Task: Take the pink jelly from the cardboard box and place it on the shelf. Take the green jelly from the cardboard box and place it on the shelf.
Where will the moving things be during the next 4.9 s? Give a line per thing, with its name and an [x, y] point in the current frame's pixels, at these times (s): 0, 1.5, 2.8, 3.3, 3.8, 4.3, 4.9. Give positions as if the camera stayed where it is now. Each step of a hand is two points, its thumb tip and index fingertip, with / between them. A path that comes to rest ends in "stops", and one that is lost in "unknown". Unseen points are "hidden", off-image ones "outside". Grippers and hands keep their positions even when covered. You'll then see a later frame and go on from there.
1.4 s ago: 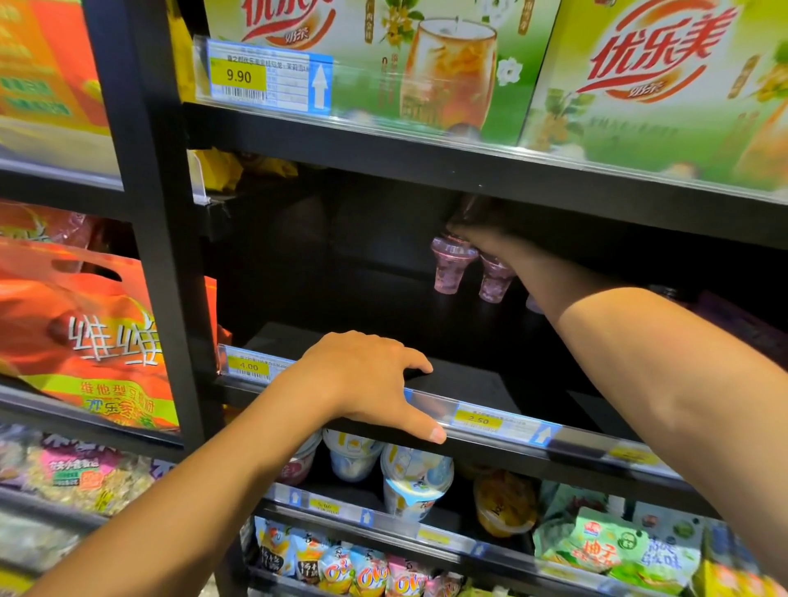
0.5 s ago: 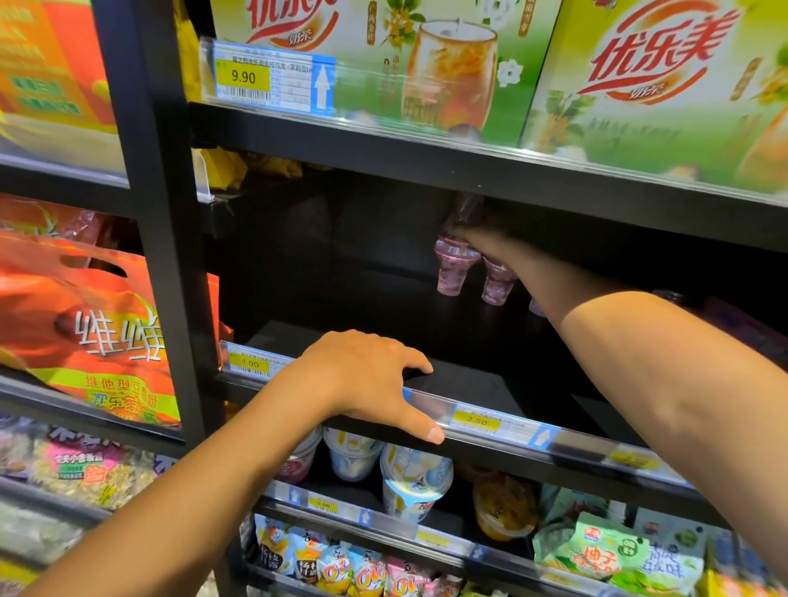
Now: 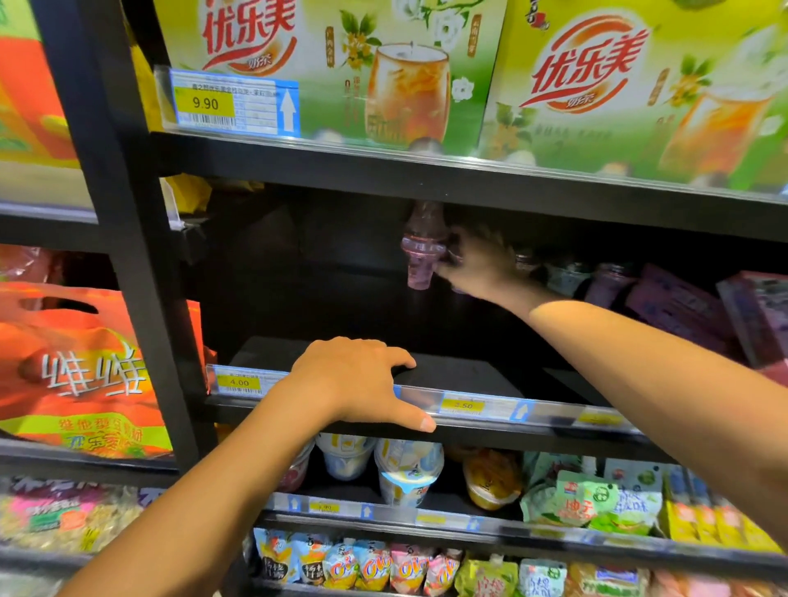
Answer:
left hand: [438, 426]/[419, 360] outside outside outside outside outside outside
right hand: [432, 269]/[446, 238] outside outside outside outside outside outside

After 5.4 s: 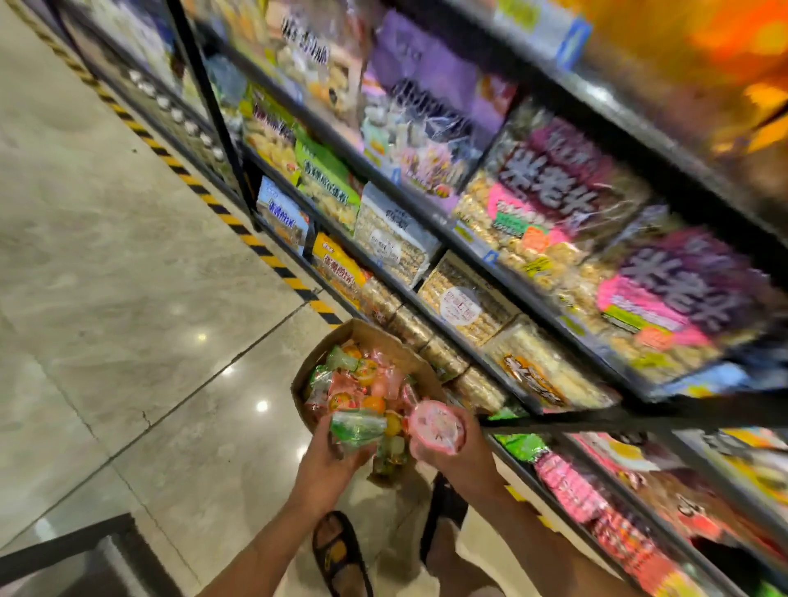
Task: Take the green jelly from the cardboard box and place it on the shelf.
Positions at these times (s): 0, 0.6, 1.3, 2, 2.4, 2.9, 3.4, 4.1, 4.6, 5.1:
pink jelly cup: [436, 430] outside hidden hidden hidden outside outside outside stops
green jelly cup: [356, 433] outside hidden hidden hidden hidden hidden hidden hidden hidden
left hand: [379, 448]/[356, 415] outside/[552, 566] unknown
right hand: [417, 457]/[446, 416] outside unknown

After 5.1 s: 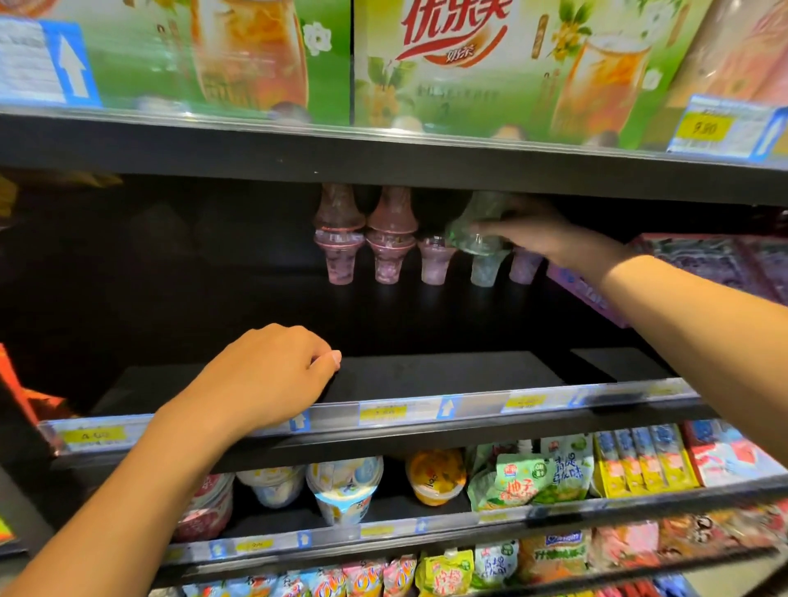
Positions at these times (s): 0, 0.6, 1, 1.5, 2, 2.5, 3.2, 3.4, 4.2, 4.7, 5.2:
green jelly cup: [479, 225] [446, 206] [444, 207] stops
left hand: [336, 349]/[318, 371] [339, 341]/[319, 366] [339, 340]/[326, 364] [337, 339]/[322, 367] [378, 394]/[356, 365] outside/[402, 494] outside outside outside outside outside
right hand: [464, 226]/[473, 218] [429, 206]/[444, 198] [434, 214]/[450, 187] [445, 216]/[458, 203] [478, 326]/[478, 327] [514, 560]/[498, 492] outside outside outside outside outside

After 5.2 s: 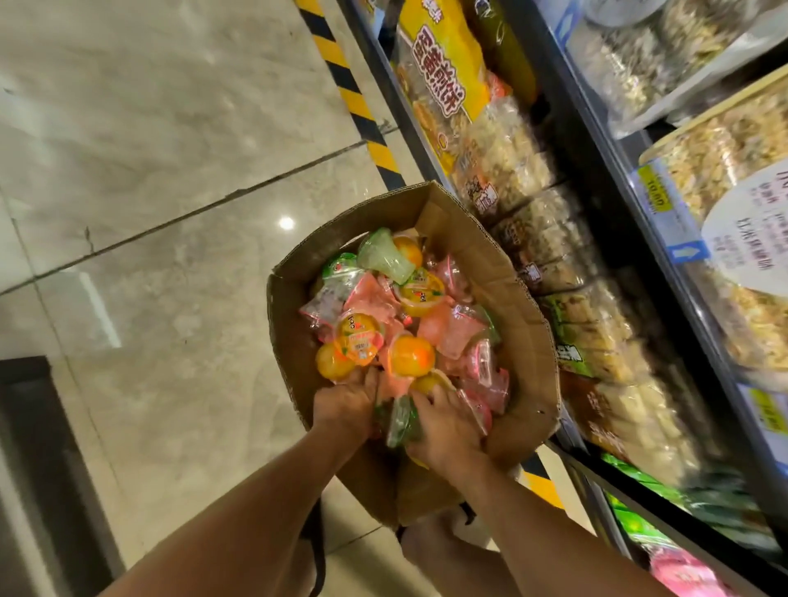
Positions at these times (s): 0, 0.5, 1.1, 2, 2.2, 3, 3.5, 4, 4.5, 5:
green jelly cup: [406, 422] [406, 422] [494, 428] hidden hidden hidden hidden hidden hidden hidden
green jelly cup: [364, 405] [375, 401] [364, 427] hidden hidden hidden hidden hidden hidden hidden
left hand: [378, 402]/[376, 361] [362, 430]/[368, 379] [365, 479]/[346, 376] unknown
right hand: [404, 448]/[409, 394] [407, 448]/[414, 392] [473, 493]/[533, 400] unknown

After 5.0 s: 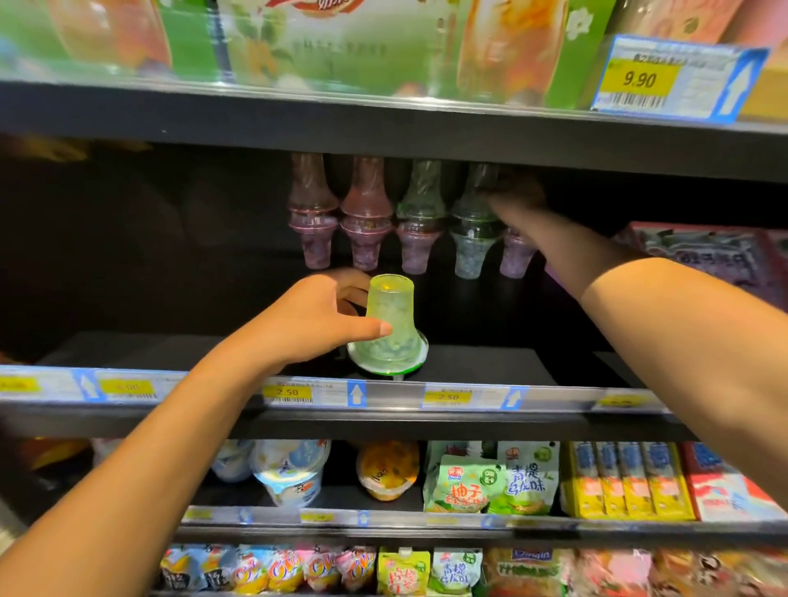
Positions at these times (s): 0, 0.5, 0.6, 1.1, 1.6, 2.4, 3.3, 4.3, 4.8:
green jelly cup: [390, 327] [391, 329] [396, 329] [491, 290] [549, 205] [537, 197] [534, 197] [532, 195] [531, 203]
left hand: [388, 330]/[388, 298] [393, 333]/[389, 298] [400, 332]/[394, 298] [464, 339]/[434, 285] [443, 412]/[436, 350] [446, 410]/[440, 346] [446, 413]/[439, 349] [444, 411]/[437, 349] [446, 414]/[430, 357]
right hand: [468, 192]/[487, 184] [467, 222]/[483, 210] [429, 261]/[433, 251] [489, 266]/[496, 260] [552, 179]/[552, 181] [522, 195]/[542, 183] [517, 201]/[529, 203] [517, 215]/[543, 207] [496, 319]/[512, 311]

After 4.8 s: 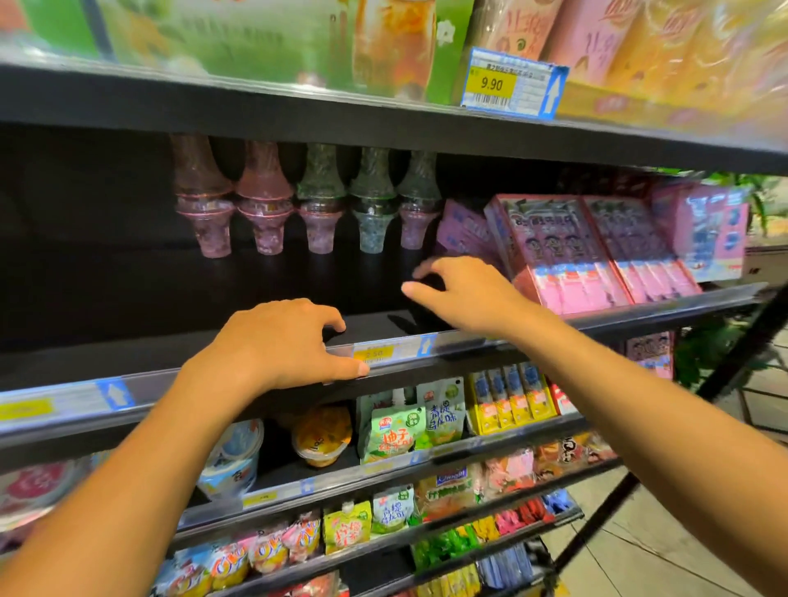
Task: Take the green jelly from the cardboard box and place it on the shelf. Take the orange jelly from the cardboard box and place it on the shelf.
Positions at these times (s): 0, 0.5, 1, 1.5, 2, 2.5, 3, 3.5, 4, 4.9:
left hand: [373, 369]/[352, 325] [371, 444]/[365, 372] outside outside unknown
right hand: [404, 284]/[416, 277] [449, 420]/[445, 364] outside outside outside outside outside outside outside outside

